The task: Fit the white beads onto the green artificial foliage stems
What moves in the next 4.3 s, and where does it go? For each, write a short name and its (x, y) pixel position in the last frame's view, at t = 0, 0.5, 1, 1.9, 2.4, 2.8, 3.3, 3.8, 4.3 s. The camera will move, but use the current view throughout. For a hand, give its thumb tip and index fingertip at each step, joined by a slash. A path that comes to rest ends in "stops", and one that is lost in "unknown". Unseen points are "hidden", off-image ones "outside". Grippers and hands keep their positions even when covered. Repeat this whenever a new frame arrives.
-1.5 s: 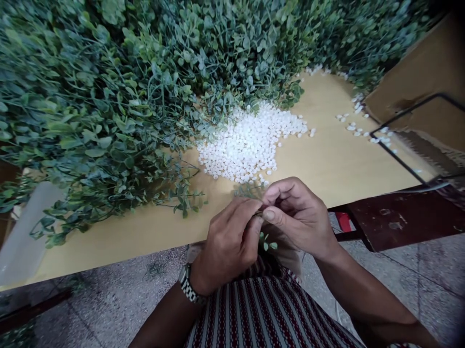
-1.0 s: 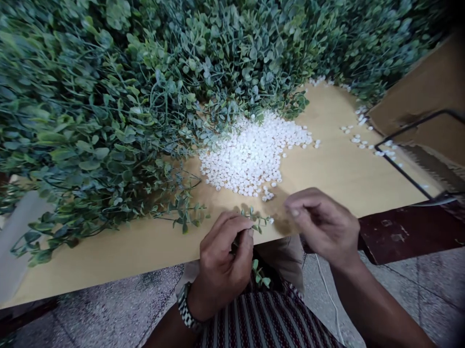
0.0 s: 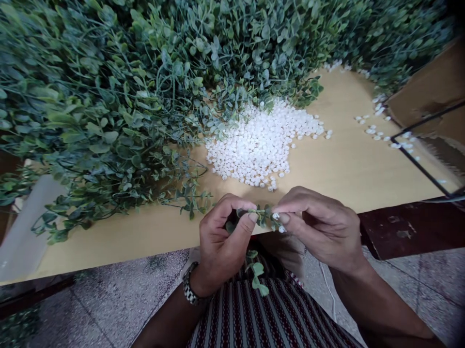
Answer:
green artificial foliage sprig: (254, 246) (259, 248) (260, 252) (260, 251) (258, 250) (258, 253) (253, 238) (261, 224) (268, 236)
white bead: (275, 216) (271, 224) (274, 228) (270, 233) (268, 233) (268, 233) (243, 202) (258, 198) hidden
left hand: (255, 214)/(256, 213) (261, 223)/(273, 220) (263, 224)/(274, 223) (260, 230)/(275, 230) (261, 227)/(273, 231) (260, 230)/(274, 232) (240, 203)/(241, 203) (252, 207)/(249, 197) (251, 201)/(269, 207)
right hand: (280, 219)/(272, 216) (273, 225)/(268, 221) (275, 228)/(271, 227) (271, 231)/(269, 230) (267, 231)/(267, 231) (268, 230)/(270, 233) (304, 231)/(304, 218) (269, 238)/(285, 213) (261, 249)/(256, 243)

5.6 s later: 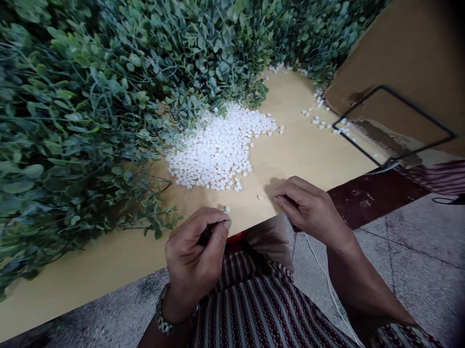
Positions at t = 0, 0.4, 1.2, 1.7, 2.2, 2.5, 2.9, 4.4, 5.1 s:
green artificial foliage sprig: (217, 222) (219, 233) (226, 239) (226, 236) (221, 227) (224, 230) (231, 233) hidden hidden
green artificial foliage sprig: (154, 219) (154, 219) (154, 219) (154, 219) (154, 219) (154, 219) (154, 219) (152, 220) (216, 214)
white bead: (276, 198) (252, 230) (247, 231) (245, 231) (245, 237) (249, 245) (261, 248) hidden hidden
left hand: (226, 226)/(232, 224) (236, 225)/(242, 230) (240, 231)/(249, 238) (238, 233)/(246, 240) (239, 237)/(247, 249) (244, 244)/(251, 256) (258, 246)/(267, 259) (243, 328)/(233, 336) (214, 252)/(227, 235)
right hand: (281, 198)/(276, 200) (257, 224)/(255, 230) (247, 224)/(247, 229) (245, 226)/(246, 229) (245, 233)/(244, 234) (249, 238)/(250, 239) (264, 245)/(263, 246) (169, 214)/(173, 216) (225, 238)/(233, 245)

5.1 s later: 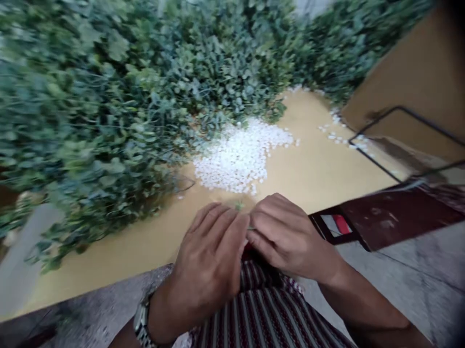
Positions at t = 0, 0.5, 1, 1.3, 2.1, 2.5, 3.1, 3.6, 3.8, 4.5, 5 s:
green artificial foliage sprig: (240, 209) (262, 224) (281, 238) (282, 243) (275, 249) (275, 253) (270, 248) (267, 251) (268, 250) (264, 248) (258, 256)
white bead: (277, 200) (278, 197) (298, 199) (290, 205) (277, 214) (278, 220) (270, 221) (271, 224) (270, 224) (267, 222) (265, 224)
right hand: (249, 229)/(253, 238) (283, 200)/(275, 201) (295, 199)/(290, 198) (291, 206)/(289, 204) (278, 215)/(278, 212) (278, 221)/(281, 217) (270, 223)/(270, 219) (271, 224)/(271, 224) (270, 224)/(270, 224) (268, 222)/(268, 222) (266, 221)/(266, 220)

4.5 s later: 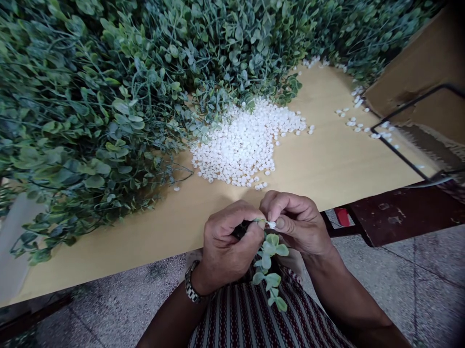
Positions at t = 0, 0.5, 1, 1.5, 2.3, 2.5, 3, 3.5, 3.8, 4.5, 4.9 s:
green artificial foliage sprig: (268, 261) (262, 269) (263, 267) (262, 272) (268, 261) (265, 262) (281, 259) (282, 244) (276, 242) (266, 256) (274, 246)
white bead: (272, 224) (270, 226) (274, 222) (275, 231) (267, 219) (266, 216) (291, 222) (283, 202) (274, 206) (276, 208) (276, 209)
left hand: (263, 222)/(269, 232) (266, 222)/(270, 233) (268, 222)/(270, 234) (265, 228)/(272, 239) (258, 221)/(265, 231) (258, 220)/(265, 231) (272, 224)/(282, 236) (268, 207)/(277, 220) (264, 210)/(271, 219) (259, 213)/(266, 223) (262, 211)/(268, 222)
right hand: (273, 224)/(273, 224) (270, 223)/(271, 222) (274, 220)/(274, 221) (275, 229)/(276, 230) (272, 218)/(266, 217) (267, 218)/(265, 217) (287, 223)/(290, 221) (281, 200)/(280, 204) (275, 201)/(273, 206) (274, 206)/(272, 214) (274, 207)/(273, 215)

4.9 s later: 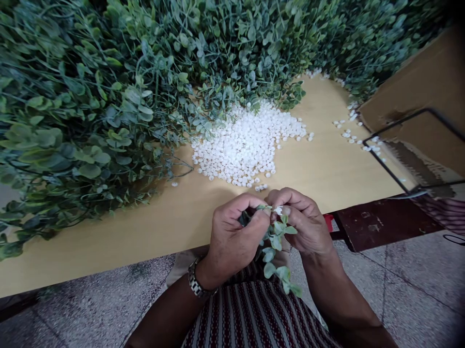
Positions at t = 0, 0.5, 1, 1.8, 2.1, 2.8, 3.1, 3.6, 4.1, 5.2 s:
green artificial foliage sprig: (276, 247) (277, 249) (278, 252) (273, 266) (276, 264) (277, 265) (267, 267) (262, 270) (261, 269) (255, 255)
white bead: (279, 211) (273, 211) (273, 213) (275, 218) (273, 221) (270, 223) (269, 224) (269, 227) (269, 229) (259, 212)
left hand: (265, 212)/(271, 223) (260, 214)/(267, 224) (257, 215)/(267, 225) (260, 219)/(271, 228) (260, 221)/(269, 230) (258, 223)/(266, 231) (255, 223)/(264, 236) (259, 224)/(265, 237) (258, 225)/(266, 238) (252, 213)/(258, 224)
right hand: (278, 208)/(276, 216) (275, 210)/(271, 216) (275, 212)/(269, 216) (275, 218)/(272, 221) (273, 221)/(269, 222) (272, 225)/(268, 220) (271, 226)/(266, 222) (273, 230)/(267, 225) (270, 229)/(263, 230) (262, 212)/(259, 212)

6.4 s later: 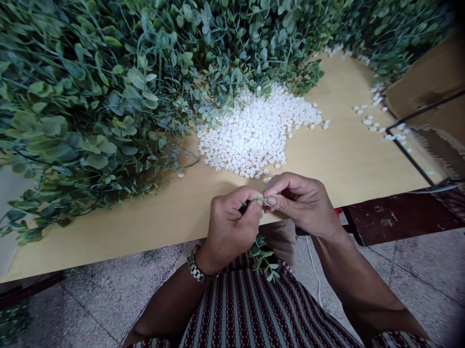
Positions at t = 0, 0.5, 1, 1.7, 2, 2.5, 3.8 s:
green artificial foliage sprig: (260, 247) (255, 194) (256, 209) (256, 210) (255, 210) (255, 207) (271, 204)
white bead: (265, 201) (254, 200) (241, 198) (243, 203) (242, 202) (241, 200) (263, 200)
white bead: hidden hidden hidden (277, 176) (277, 176) (275, 175) (285, 198)
left hand: (261, 202)/(267, 215) (233, 173)/(231, 182) (257, 205)/(262, 199) (256, 209)/(269, 202) (254, 205)/(268, 200) (255, 199)/(265, 200) (270, 202)/(274, 207)
right hand: (265, 202)/(268, 203) (268, 227)/(277, 176) (263, 221)/(259, 216) (261, 219)/(255, 211) (262, 219)/(255, 210) (284, 178)/(276, 172) (284, 198)/(283, 199)

